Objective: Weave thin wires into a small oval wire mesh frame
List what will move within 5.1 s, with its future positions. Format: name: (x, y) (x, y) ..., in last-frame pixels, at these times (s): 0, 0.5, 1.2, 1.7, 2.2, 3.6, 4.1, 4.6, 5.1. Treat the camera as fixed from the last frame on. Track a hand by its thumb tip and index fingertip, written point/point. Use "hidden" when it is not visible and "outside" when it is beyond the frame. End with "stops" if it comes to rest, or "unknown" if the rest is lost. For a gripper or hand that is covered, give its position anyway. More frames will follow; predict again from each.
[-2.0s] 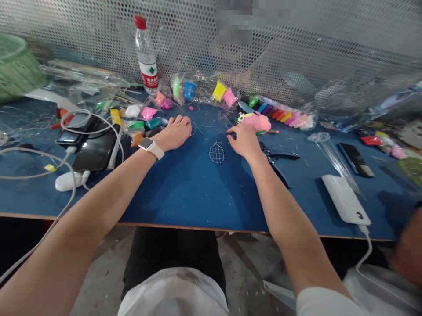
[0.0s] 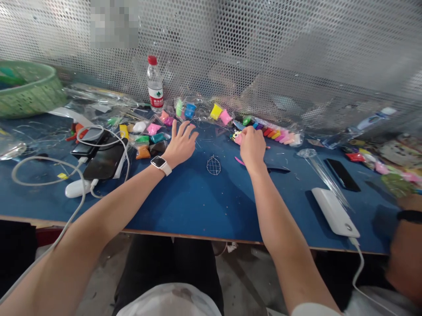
dark blue cutting pliers: (272, 170) (272, 170) (267, 172) (237, 131) (231, 147) (304, 175) (222, 143) (229, 147) (230, 145)
thin silver wire: (221, 142) (216, 141) (204, 132) (205, 130) (212, 155) (208, 131) (212, 131) (218, 139) (218, 141)
left hand: (192, 143)/(200, 135) (204, 148)/(214, 141) (199, 140)/(204, 143) (198, 140)/(203, 142) (210, 157)/(211, 154) (205, 137)/(208, 143) (210, 138)/(208, 145) (212, 147)/(215, 148) (210, 143)/(216, 146)
right hand: (244, 134)/(240, 133) (218, 144)/(214, 145) (263, 177)/(266, 169) (235, 138)/(238, 139) (223, 164)/(229, 158) (298, 177)/(282, 179) (218, 146)/(219, 152) (222, 149)/(223, 156) (223, 147)/(223, 153)

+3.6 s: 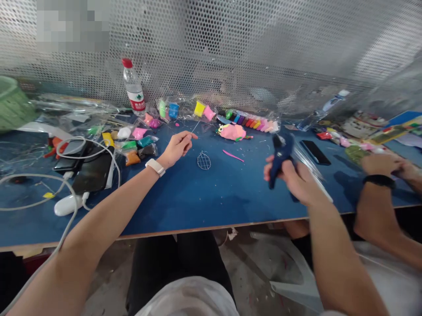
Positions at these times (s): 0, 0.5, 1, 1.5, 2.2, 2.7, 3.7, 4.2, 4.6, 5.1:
dark blue cutting pliers: (280, 156) (208, 139) (212, 142) (212, 140) (219, 134) (215, 136) (227, 134) stops
thin silver wire: (194, 129) (198, 128) (205, 135) (205, 137) (193, 143) (192, 149) hidden hidden hidden hidden
left hand: (193, 135)/(196, 140) (198, 135)/(196, 142) (200, 144)/(203, 145) (198, 140)/(204, 143) (215, 126)/(221, 116) (212, 137)/(218, 129) (216, 123)/(214, 128) stops
right hand: (277, 160)/(266, 164) (205, 142)/(208, 148) (210, 144)/(212, 151) (210, 142)/(211, 148) (219, 136)/(216, 148) (221, 137)/(216, 149) (239, 124)/(218, 142) (243, 121)/(216, 139) (241, 123)/(220, 141) (240, 124)/(219, 141)

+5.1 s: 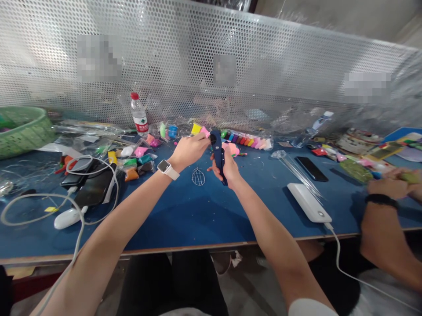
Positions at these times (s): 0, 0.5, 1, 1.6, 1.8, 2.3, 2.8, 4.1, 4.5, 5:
dark blue cutting pliers: (218, 153) (217, 155) (227, 163) (240, 177) stops
thin silver wire: hidden hidden (209, 136) (214, 151) (215, 151) (214, 153) (212, 153) (210, 148) (210, 155) (194, 167)
left hand: (206, 143)/(206, 147) (201, 141)/(203, 145) (202, 134)/(202, 142) (212, 152)/(208, 160) (214, 154)/(210, 163) (208, 153)/(213, 154) (207, 157)/(207, 157) (213, 147)/(207, 148) (214, 138)/(206, 143) (194, 158)/(189, 159)
right hand: (227, 144)/(210, 159) (225, 142)/(209, 159) (221, 167)/(228, 163) (215, 153)/(217, 151) (214, 150)/(215, 153) (214, 153)/(216, 155) (215, 157)/(214, 157) (257, 259)/(258, 262) (264, 210)/(262, 208) (195, 169)/(193, 168)

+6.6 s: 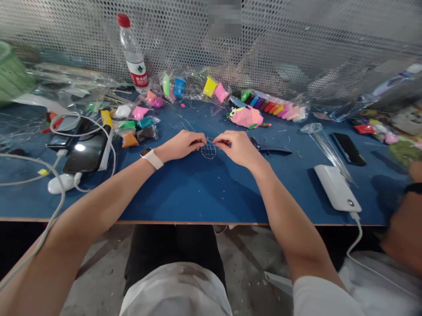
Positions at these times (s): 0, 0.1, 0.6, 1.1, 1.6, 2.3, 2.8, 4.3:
left hand: (201, 144)/(203, 149) (201, 144)/(203, 148) (203, 142)/(205, 146) (203, 142)/(205, 145) (202, 143)/(204, 145) (201, 144)/(203, 146) (199, 146)/(201, 148) (199, 139)/(204, 140)
right hand: (216, 144)/(210, 146) (216, 144)/(210, 146) (217, 144)/(211, 146) (217, 146)/(214, 146) (219, 147)/(216, 146) (217, 145)/(216, 146) (216, 144)/(214, 146) (210, 131)/(214, 134)

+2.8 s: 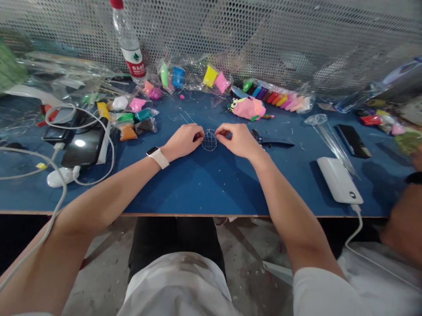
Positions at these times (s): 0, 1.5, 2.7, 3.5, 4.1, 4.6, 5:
left hand: (200, 138)/(201, 141) (200, 131)/(205, 132) (211, 128)/(206, 127) (217, 132)/(211, 132) (213, 133)/(208, 124) stops
right hand: (216, 136)/(215, 138) (210, 122)/(214, 126) (208, 123)/(219, 123) (211, 124)/(219, 126) (211, 125)/(219, 127) (208, 127)/(211, 129) (208, 127)/(205, 124)

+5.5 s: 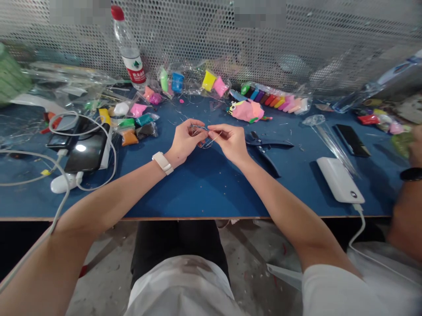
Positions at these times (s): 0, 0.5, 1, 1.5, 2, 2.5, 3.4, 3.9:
thin silver wire: (205, 130) (209, 127) (209, 129) (212, 130) (214, 131) (208, 134) stops
left hand: (210, 133)/(204, 127) (207, 138)/(208, 126) (206, 136)/(209, 141) (204, 133)/(209, 141) (206, 133)/(208, 135) (202, 134)/(203, 138) (203, 135)/(204, 137) (203, 135)/(207, 137)

